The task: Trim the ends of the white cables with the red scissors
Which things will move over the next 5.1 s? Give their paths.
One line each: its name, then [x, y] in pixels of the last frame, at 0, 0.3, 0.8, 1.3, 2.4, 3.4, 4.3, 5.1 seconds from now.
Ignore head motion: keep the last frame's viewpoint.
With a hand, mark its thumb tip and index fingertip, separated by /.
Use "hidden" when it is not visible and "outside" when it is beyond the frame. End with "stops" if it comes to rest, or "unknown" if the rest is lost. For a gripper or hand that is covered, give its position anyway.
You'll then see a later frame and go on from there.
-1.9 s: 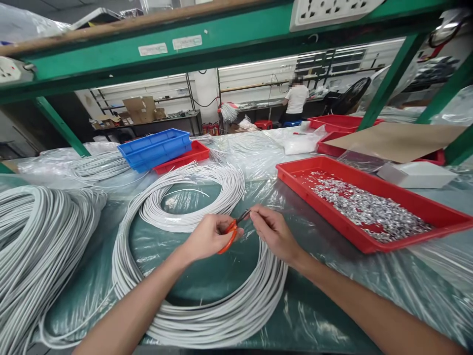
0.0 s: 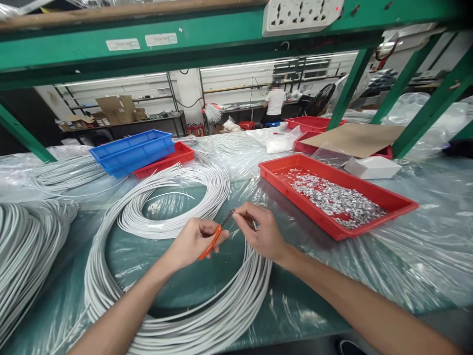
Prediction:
red-handled scissors: [218, 233] [218, 233] [216, 233] [216, 233] [216, 233] [217, 236] [208, 225] [213, 228]
left hand: [231, 235]/[217, 247] [230, 237]/[213, 243] [228, 236]/[208, 243] [228, 235]/[213, 243] [229, 236]/[212, 245] [233, 238]/[216, 253] [224, 230]/[219, 235] [219, 238]/[217, 238]
right hand: [235, 213]/[237, 223] [234, 212]/[235, 225] [231, 214]/[234, 224] [234, 216]/[233, 224] [230, 215]/[231, 224] [236, 217]/[235, 225] [226, 227]/[225, 239] [224, 230]/[228, 241]

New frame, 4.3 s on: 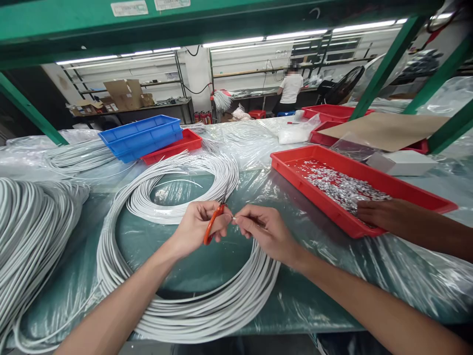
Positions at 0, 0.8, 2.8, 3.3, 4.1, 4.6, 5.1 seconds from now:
red-handled scissors: [217, 214] [222, 217] hidden hidden [226, 220] stops
large coiled bundle of white cables: [239, 294] [238, 295] [267, 275] [267, 272] [241, 299] stops
left hand: [235, 220]/[229, 225] [228, 227]/[227, 227] unknown
right hand: [236, 217]/[235, 229] [234, 220]/[238, 232] [231, 221]/[231, 223] [232, 221]/[230, 222] [248, 199]/[244, 210] [247, 202]/[243, 214] [245, 202]/[242, 216]

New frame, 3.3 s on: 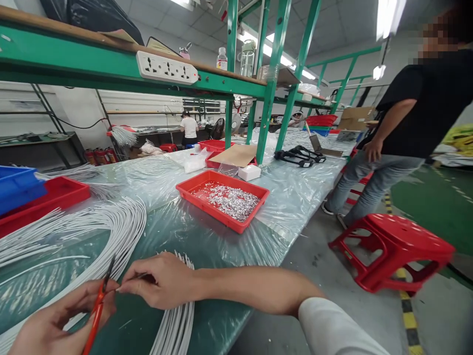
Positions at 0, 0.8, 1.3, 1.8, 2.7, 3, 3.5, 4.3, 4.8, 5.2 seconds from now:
red-handled scissors: hidden [111, 297] [112, 299] [111, 298] [107, 298] [106, 301] [107, 304] [87, 298] [86, 300] [100, 297]
large coiled bundle of white cables: [175, 327] outside outside outside outside outside outside outside outside outside
right hand: [122, 292]/[123, 294] [129, 257]/[135, 269] [128, 261]/[132, 275] [126, 263]/[131, 278] [127, 255]/[129, 272] [126, 262]/[136, 274] [138, 259]/[138, 269] [124, 285]/[127, 299] [118, 292]/[120, 304] [121, 287]/[126, 298]

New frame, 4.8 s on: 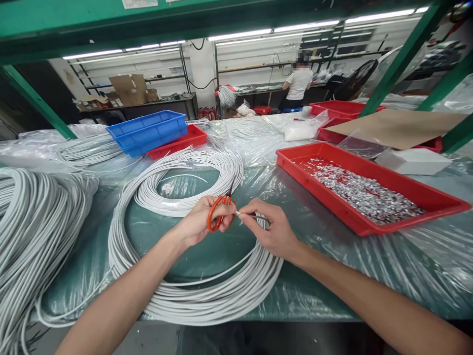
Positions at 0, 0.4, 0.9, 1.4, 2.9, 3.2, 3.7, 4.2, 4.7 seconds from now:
red-handled scissors: [222, 205] [226, 208] [230, 211] [230, 212] [230, 214] [229, 213] [229, 217] stops
left hand: [237, 207]/[229, 216] [233, 215]/[231, 213] [240, 218]/[231, 222] [241, 218]/[231, 224] [235, 220]/[230, 226] [233, 220]/[231, 224] [231, 223]/[230, 228] [232, 222]/[229, 227] [244, 222]/[233, 231]
right hand: [239, 212]/[239, 220] [239, 209]/[239, 219] [253, 188]/[248, 195] [250, 193]/[243, 200] [250, 198]/[247, 208] [247, 197]/[243, 208] [250, 200]/[248, 208] [247, 197]/[246, 209] [252, 202]/[247, 206]

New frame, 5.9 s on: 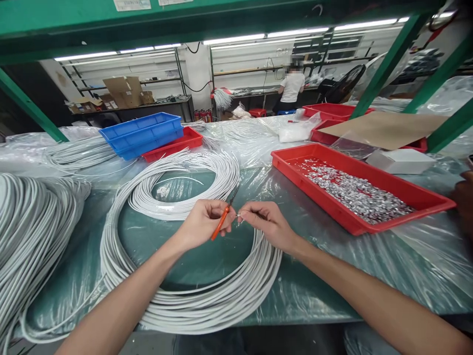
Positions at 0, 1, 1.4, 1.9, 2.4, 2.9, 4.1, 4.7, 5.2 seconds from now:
red-handled scissors: [224, 215] [230, 224] [227, 219] [225, 221] [219, 213] [219, 210] [228, 216] [232, 220] [228, 218]
left hand: [239, 222]/[235, 221] [225, 233]/[233, 237] [228, 231]/[226, 232] [229, 229]/[232, 231] [224, 218]/[223, 219] [231, 213]/[227, 216] [240, 224]/[220, 230] [245, 224]/[226, 235] [242, 223]/[218, 229]
right hand: [240, 211]/[239, 223] [236, 224]/[240, 235] [235, 224]/[239, 231] [235, 224]/[238, 232] [236, 223]/[237, 229] [243, 201]/[242, 213] [244, 203]/[243, 211] [251, 200]/[250, 210] [247, 202]/[248, 211]

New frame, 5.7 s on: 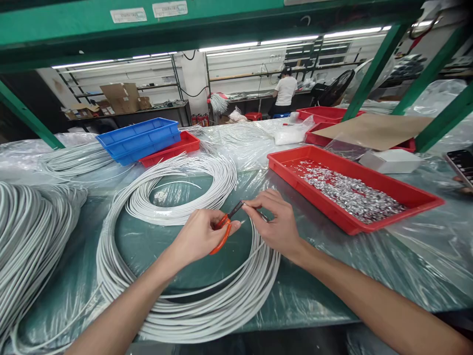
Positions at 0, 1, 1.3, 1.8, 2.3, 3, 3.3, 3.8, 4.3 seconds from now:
red-handled scissors: [225, 222] [219, 213] [216, 213] [216, 212] [222, 217] [222, 218] [218, 213] [223, 224] [228, 226]
left hand: [238, 227]/[217, 235] [232, 213]/[223, 219] [235, 217]/[229, 218] [232, 214]/[225, 224] [227, 222]/[229, 223] [228, 222]/[229, 224] [235, 214]/[227, 219] [237, 231]/[236, 235] [227, 234]/[232, 239]
right hand: [245, 205]/[246, 212] [242, 208]/[242, 215] [236, 216]/[237, 224] [234, 212]/[240, 218] [234, 214]/[237, 221] [237, 213]/[240, 221] [234, 211]/[231, 219] [237, 222]/[243, 235] [237, 223]/[243, 236]

